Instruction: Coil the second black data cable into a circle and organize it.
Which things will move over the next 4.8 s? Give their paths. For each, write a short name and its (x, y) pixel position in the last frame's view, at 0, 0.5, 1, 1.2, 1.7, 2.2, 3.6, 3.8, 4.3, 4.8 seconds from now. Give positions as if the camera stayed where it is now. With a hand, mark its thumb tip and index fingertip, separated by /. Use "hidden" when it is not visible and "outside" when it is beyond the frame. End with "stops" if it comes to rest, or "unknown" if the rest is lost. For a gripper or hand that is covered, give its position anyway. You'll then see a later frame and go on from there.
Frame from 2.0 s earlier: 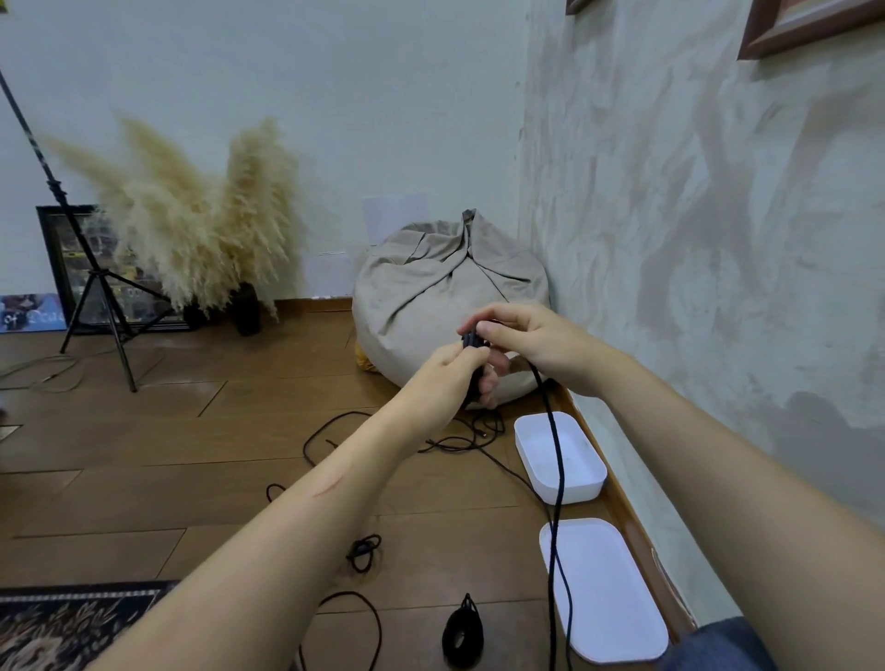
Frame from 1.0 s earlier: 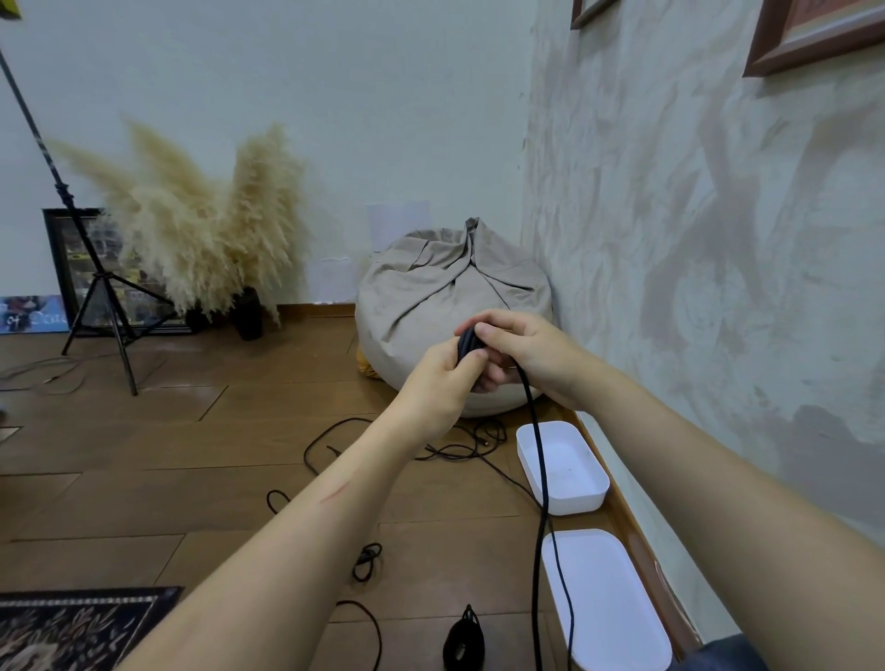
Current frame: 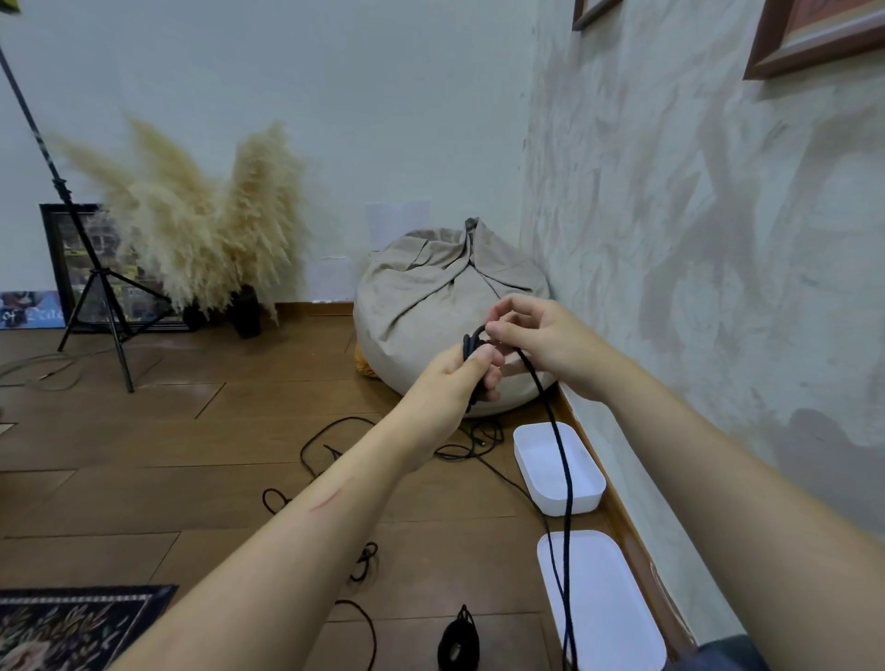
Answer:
black data cable: (474, 365) (418, 307) (364, 334) (393, 344) (467, 365) (469, 374) (460, 376) (456, 362) (461, 374) (465, 369)
left hand: (490, 345)/(504, 364) (424, 282)/(442, 284) (389, 324)/(397, 339) (413, 340)/(419, 356) (486, 353)/(498, 369) (478, 356)/(498, 377) (473, 330)/(498, 348) (477, 342)/(496, 344) (479, 339)/(493, 360) (484, 328)/(498, 352)
right hand: (488, 327)/(485, 329) (443, 394)/(415, 405) (437, 408)/(440, 419) (434, 378)/(425, 382) (484, 345)/(475, 341) (482, 327)/(473, 327) (473, 339)/(464, 336) (479, 339)/(464, 336) (478, 326)/(480, 328) (480, 317)/(474, 325)

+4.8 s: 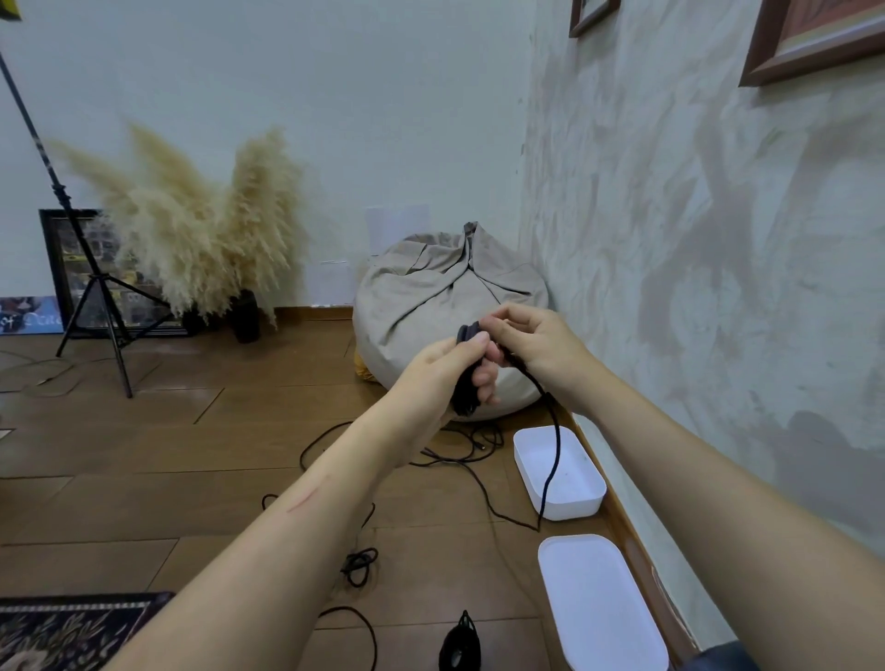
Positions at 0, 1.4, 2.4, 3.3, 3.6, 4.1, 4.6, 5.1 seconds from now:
black data cable: (466, 374) (459, 368) (459, 355) (476, 359) (455, 340) (380, 315) (419, 335) (470, 368)
left hand: (485, 333)/(499, 357) (489, 351)/(488, 369) (483, 359)/(487, 362) (494, 312)/(505, 341) (458, 300)/(473, 317) (408, 306)/(411, 329) (444, 328)/(453, 343) (463, 325)/(495, 357)
right hand: (481, 322)/(475, 330) (471, 347)/(490, 344) (483, 330)/(481, 332) (483, 331)/(465, 330) (440, 382)/(427, 387) (433, 405)/(442, 413) (471, 349)/(455, 365) (482, 319)/(476, 341)

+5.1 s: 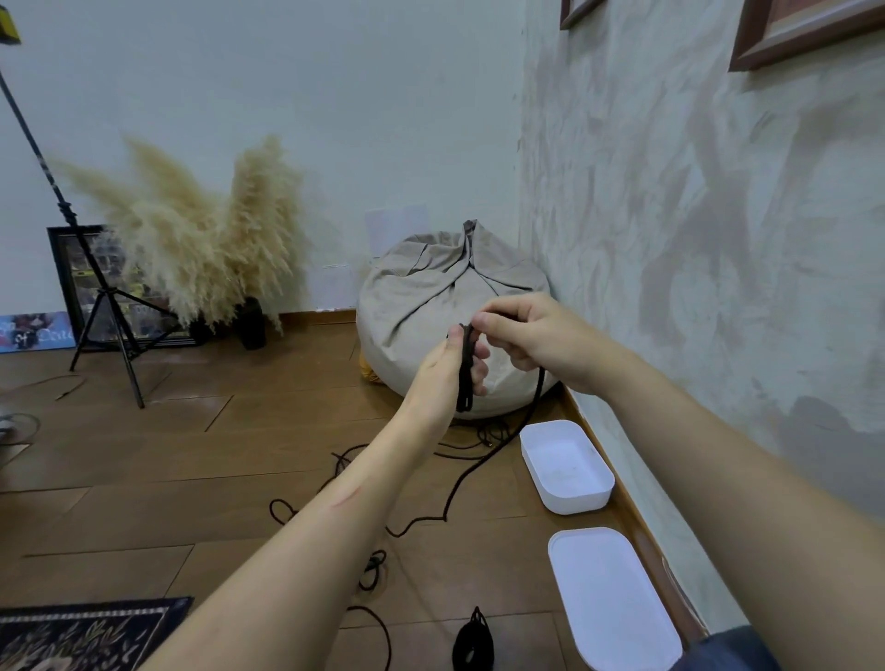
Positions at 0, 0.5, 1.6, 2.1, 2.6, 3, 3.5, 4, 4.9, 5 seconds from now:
black data cable: (466, 367) (456, 350) (468, 347) (472, 352) (479, 354) (459, 332) (381, 308) (457, 374) stops
left hand: (458, 324)/(491, 354) (473, 336)/(488, 348) (483, 327)/(498, 354) (496, 338)/(508, 337) (499, 335)/(508, 359) (466, 294)/(484, 304) (412, 298)/(410, 321) (465, 334)/(480, 358) (475, 344)/(488, 362) (477, 339)/(491, 361)
right hand: (476, 317)/(471, 339) (473, 320)/(475, 331) (477, 311)/(470, 322) (483, 313)/(473, 314) (494, 311)/(505, 313) (460, 334)/(443, 337) (419, 408)/(418, 419) (468, 352)/(484, 343) (507, 312)/(494, 316) (505, 312)/(494, 311)

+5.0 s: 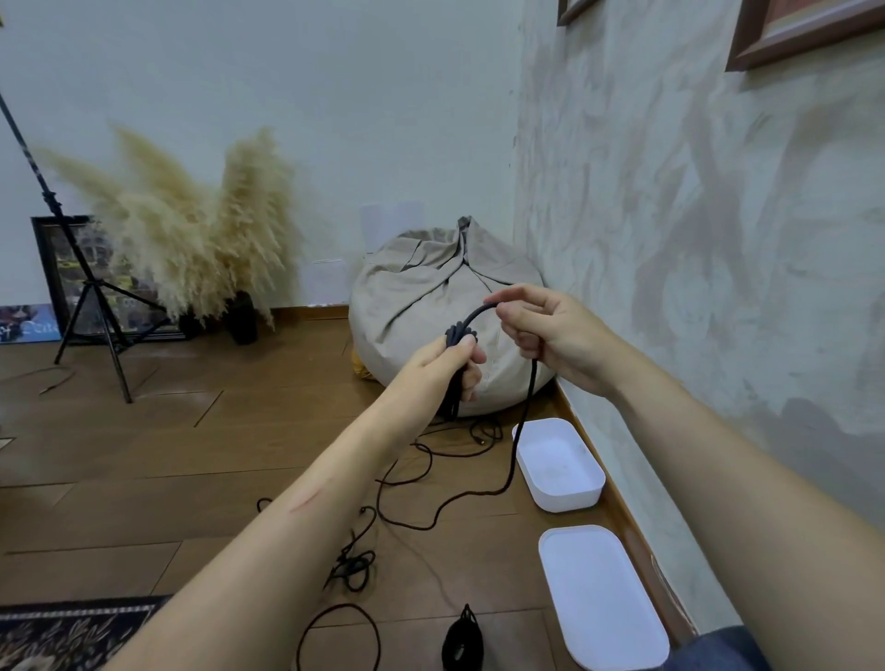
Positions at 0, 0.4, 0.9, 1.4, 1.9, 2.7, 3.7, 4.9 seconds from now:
black data cable: (455, 371) (452, 338) (381, 311) (409, 347) (447, 375) (454, 369) (468, 367) (452, 336)
left hand: (470, 337)/(484, 360) (467, 296)/(481, 318) (412, 302)/(412, 328) (424, 320)/(439, 346) (466, 331)/(478, 351) (463, 333)/(477, 361) (481, 331)/(496, 350) (462, 298)/(475, 311)
right hand: (498, 310)/(488, 309) (467, 320)/(450, 307) (423, 396)/(427, 400) (430, 357)/(423, 369) (471, 345)/(463, 345) (478, 310)/(468, 311) (492, 299)/(481, 299) (445, 342)/(427, 356)

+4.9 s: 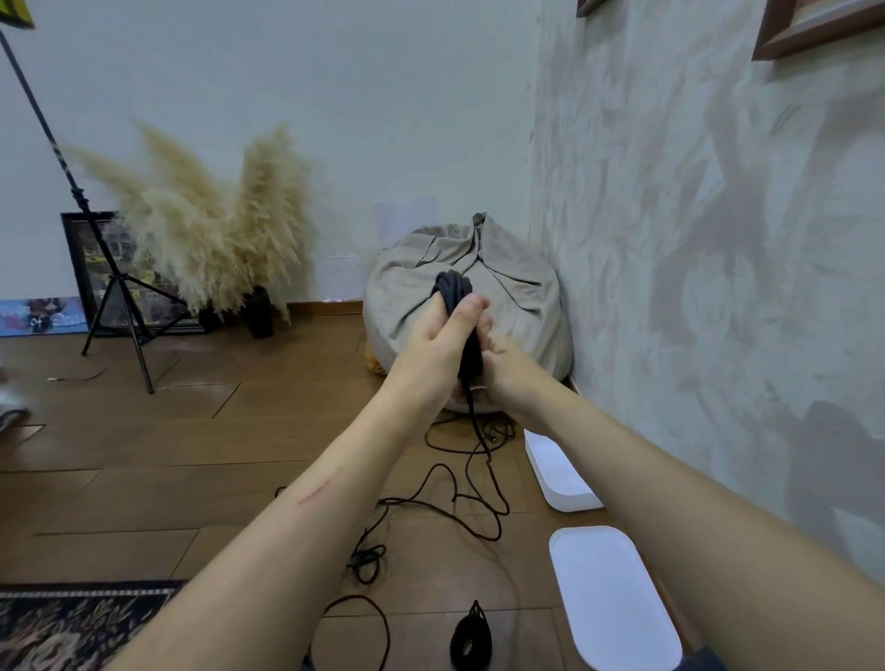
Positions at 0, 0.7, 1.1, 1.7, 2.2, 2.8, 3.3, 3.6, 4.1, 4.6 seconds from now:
black data cable: (463, 332) (416, 314) (457, 349) (468, 339) (468, 341) (470, 351) (475, 351) (478, 347) (454, 323) (384, 316)
left hand: (474, 294)/(487, 307) (451, 313)/(447, 322) (466, 308)/(481, 331) (488, 332)/(504, 339) (486, 320)/(501, 330) (483, 318)/(498, 343) (492, 312)/(506, 338) (498, 325)/(508, 344) (471, 291)/(478, 310) (423, 311)/(412, 319)
right hand: (456, 338)/(439, 352) (456, 351)/(460, 361) (485, 303)/(477, 298) (493, 309)/(472, 302) (487, 302)/(465, 300) (491, 299)/(474, 302) (495, 287)/(493, 291) (500, 290)/(492, 300) (452, 368)/(438, 380) (446, 408)/(438, 409)

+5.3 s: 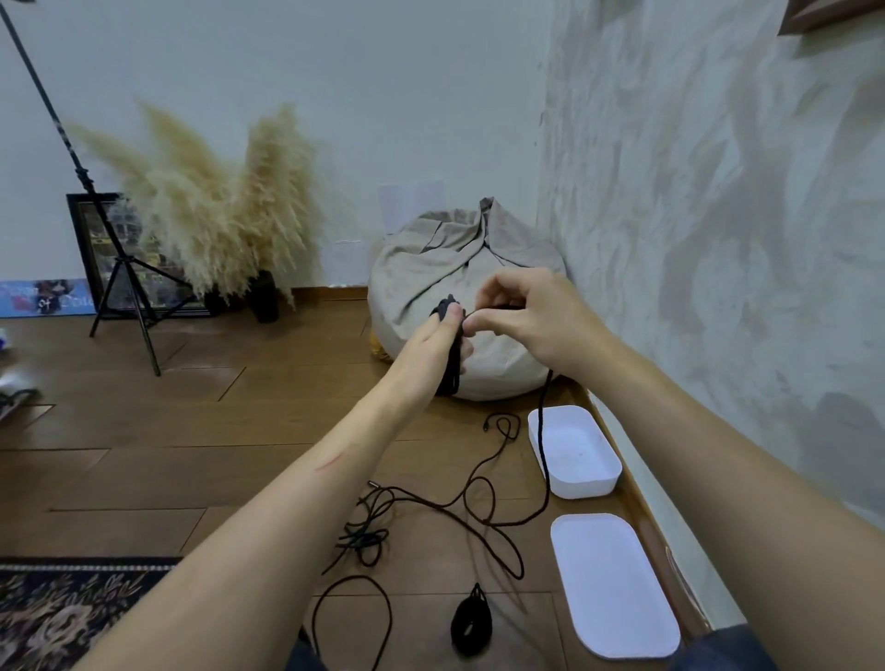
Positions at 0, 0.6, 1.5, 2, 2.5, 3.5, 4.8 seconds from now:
black data cable: (451, 346) (471, 339) (493, 337) (463, 308) (364, 294) (472, 357) (488, 327)
left hand: (457, 301)/(473, 335) (491, 319)/(502, 354) (503, 293)/(524, 330) (468, 258)/(489, 290) (397, 276)/(357, 271) (482, 309)/(498, 347) (509, 297)/(518, 321)
right hand: (460, 325)/(476, 316) (515, 312)/(506, 313) (515, 273)/(506, 273) (470, 336)/(451, 338) (443, 385)/(440, 394) (495, 312)/(486, 325) (499, 292)/(477, 291)

